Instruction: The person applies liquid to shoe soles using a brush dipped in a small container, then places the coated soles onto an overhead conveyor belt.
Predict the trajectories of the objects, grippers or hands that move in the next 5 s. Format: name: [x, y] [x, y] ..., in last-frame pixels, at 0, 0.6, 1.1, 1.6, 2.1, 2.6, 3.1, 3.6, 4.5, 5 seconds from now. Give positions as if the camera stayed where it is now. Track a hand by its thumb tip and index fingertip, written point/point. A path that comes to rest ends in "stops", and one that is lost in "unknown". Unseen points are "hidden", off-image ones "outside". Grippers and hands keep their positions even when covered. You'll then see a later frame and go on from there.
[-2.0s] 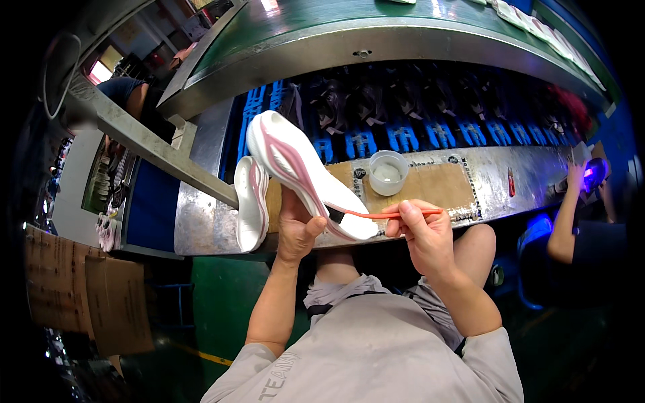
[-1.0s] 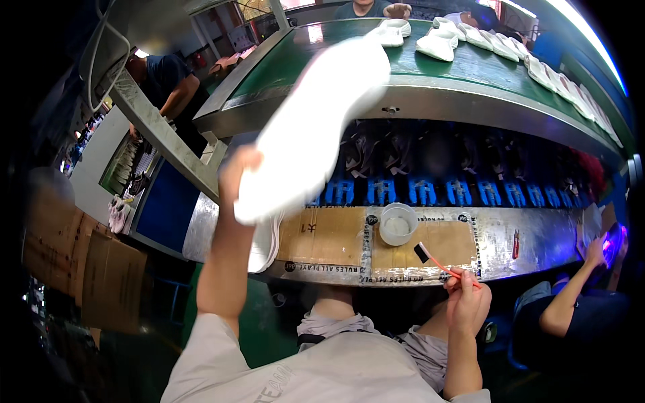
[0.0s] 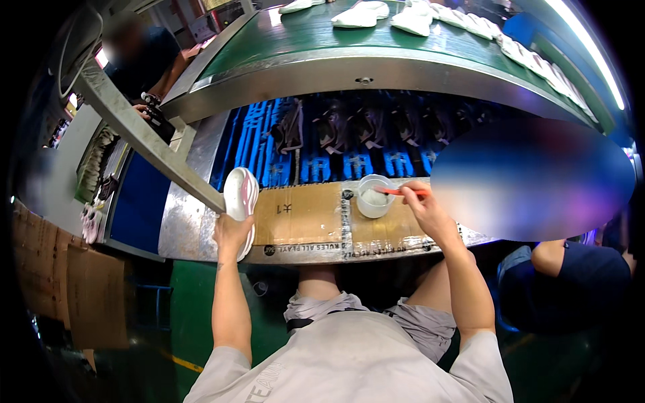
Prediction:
orange-handled brush: [401, 192] [412, 194] [389, 230] [393, 244] [393, 260] [399, 296] [406, 251] [444, 237] [424, 215] [414, 191]
white and pink shoe sole: [238, 207] [304, 239] [333, 231] [300, 207] [316, 259] [323, 245] [333, 244] [339, 159] [297, 2] [297, 2]
white and pink shoe sole: [250, 214] [250, 214] [250, 214] [250, 214] [250, 214] [250, 214] [250, 214] [250, 214] [253, 208] [265, 227]
left hand: [254, 216]/[236, 218] [277, 242]/[304, 235] [326, 262]/[346, 235] [323, 255]/[318, 203] [346, 243]/[326, 197] [336, 229]/[320, 191] [332, 228]/[312, 211] [260, 169]/[356, 141] [261, 218]/[243, 218] [253, 234]/[281, 225]
right hand: [414, 191]/[410, 189] [415, 195]/[414, 191] [399, 228]/[390, 228] [408, 243]/[401, 241] [413, 255]/[399, 258] [412, 292]/[399, 294] [436, 235]/[411, 251] [468, 241]/[453, 240] [437, 213]/[430, 213] [416, 190]/[415, 191]

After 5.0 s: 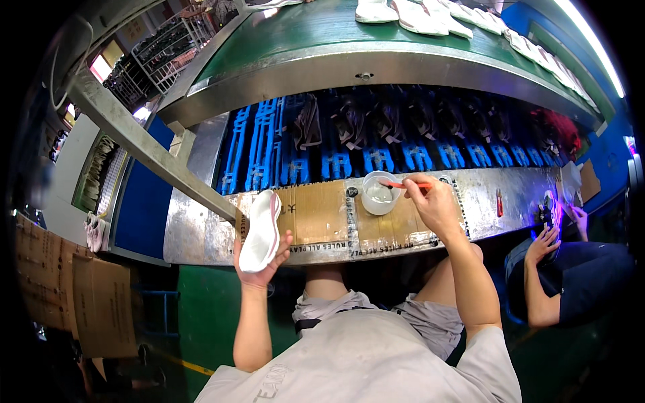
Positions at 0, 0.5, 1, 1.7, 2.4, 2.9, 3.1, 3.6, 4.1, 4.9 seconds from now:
orange-handled brush: [405, 185] [405, 194] [379, 224] [388, 245] [396, 261] [424, 207] [437, 225] [415, 252] [411, 244] [403, 190]
white and pink shoe sole: [261, 232] [288, 218] [305, 203] [317, 256] [319, 219] [327, 217] [318, 185] [307, 8] stops
white and pink shoe sole: hidden hidden hidden hidden hidden hidden hidden [187, 252] [208, 232] [222, 252]
left hand: [249, 239]/[276, 229] [282, 243]/[301, 214] [306, 243]/[325, 204] [338, 229]/[316, 189] [325, 198]/[314, 181] [334, 265]/[311, 206] [271, 191]/[336, 162] [303, 26]/[333, 33] [238, 222]/[227, 222] [210, 272]/[229, 249]
right hand: [406, 183]/[406, 185] [415, 196]/[409, 193] [391, 228]/[385, 220] [407, 242]/[393, 244] [417, 247]/[390, 259] [450, 208]/[431, 208] [459, 226]/[444, 225] [434, 249]/[419, 251] [431, 242]/[417, 244] [407, 187]/[405, 187]

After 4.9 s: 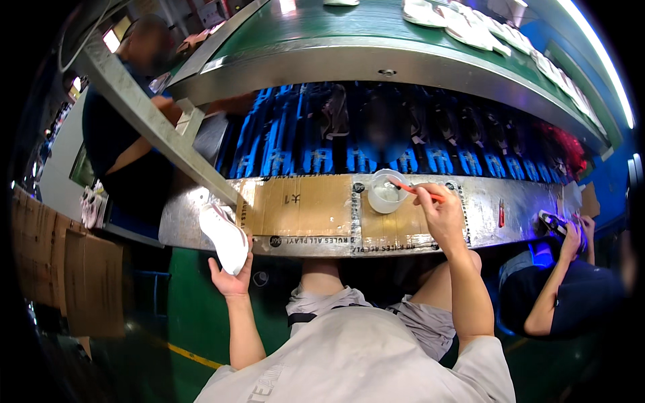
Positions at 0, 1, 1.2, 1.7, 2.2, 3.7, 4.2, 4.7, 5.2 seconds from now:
orange-handled brush: [415, 191] [372, 229] [382, 249] [386, 252] [384, 293] [424, 250] [413, 246] [422, 241] [424, 240]
white and pink shoe sole: [224, 237] [307, 222] [288, 205] [319, 259] [321, 226] outside outside outside outside
left hand: [208, 256]/[230, 234] [298, 258]/[325, 220] [294, 243]/[309, 206] [329, 221]/[315, 190] [331, 204]/[315, 184] [319, 14]/[344, 18] [330, 46]/[340, 47] [340, 14]/[327, 11] [343, 24]/[325, 22]
right hand: [420, 190]/[418, 189] [385, 235]/[378, 228] [395, 251]/[388, 247] [402, 251]/[389, 252] [395, 295]/[383, 292] [437, 255]/[424, 251] [423, 251]/[412, 245] [428, 249]/[421, 243] [431, 248]/[423, 243]

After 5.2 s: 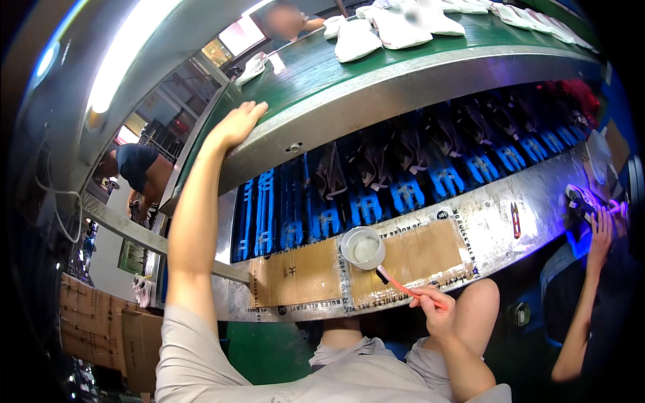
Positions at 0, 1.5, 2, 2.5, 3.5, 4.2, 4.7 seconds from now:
orange-handled brush: [408, 291] [366, 252] stops
left hand: [261, 104]/[255, 104] [365, 321]/[358, 322] [359, 321]/[354, 322] stops
right hand: [421, 297]/[413, 291] [407, 342]/[406, 340] [398, 350]/[402, 348] [391, 352]/[394, 349] stops

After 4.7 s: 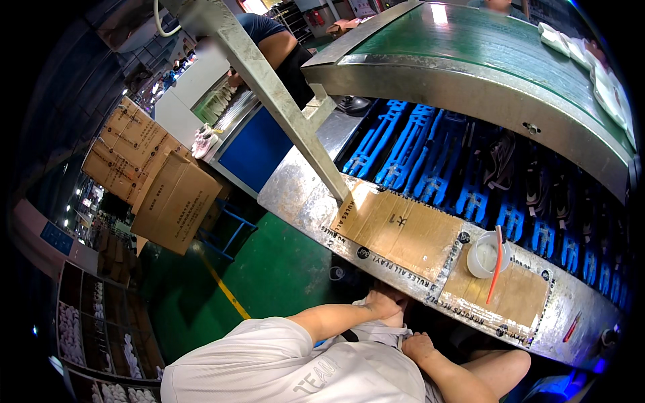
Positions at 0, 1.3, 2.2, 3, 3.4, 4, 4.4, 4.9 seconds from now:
left hand: [404, 303]/[402, 295] [406, 301]/[405, 289] [394, 303]/[394, 286] [396, 302]/[395, 284] [396, 301]/[395, 284] [395, 300]/[395, 285] [381, 298]/[368, 294] [386, 299]/[369, 298]
right hand: [405, 347]/[406, 346] [402, 348]/[403, 345] [399, 347]/[399, 347] [389, 344]/[391, 341] [390, 344]/[391, 341] [390, 346]/[392, 342] [386, 342]/[388, 339] [382, 341]/[385, 336]

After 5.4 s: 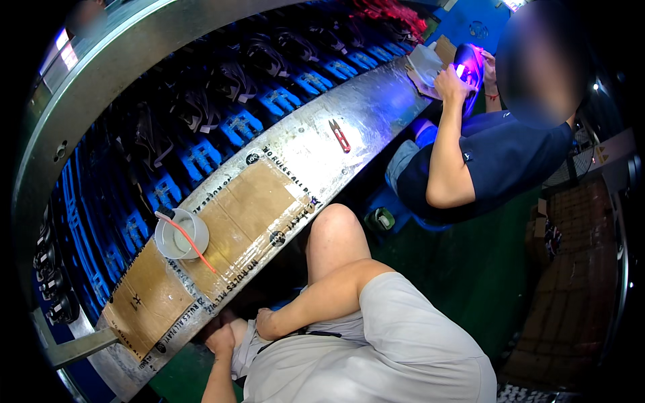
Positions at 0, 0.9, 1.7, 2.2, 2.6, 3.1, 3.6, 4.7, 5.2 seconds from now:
left hand: [223, 321]/[223, 334] [225, 324]/[222, 337] [230, 318]/[213, 311] [228, 309]/[219, 305] [231, 307]/[224, 306] [232, 309]/[223, 311] [232, 313]/[216, 305] [251, 351]/[251, 351] [251, 360]/[252, 350]
right hand: [270, 334]/[266, 329] [267, 335]/[266, 331] [276, 335]/[275, 331] [281, 322]/[280, 318] [280, 320]/[280, 315] [280, 319]/[281, 315] [273, 326]/[275, 323] [273, 342]/[271, 336] [273, 355]/[273, 341]

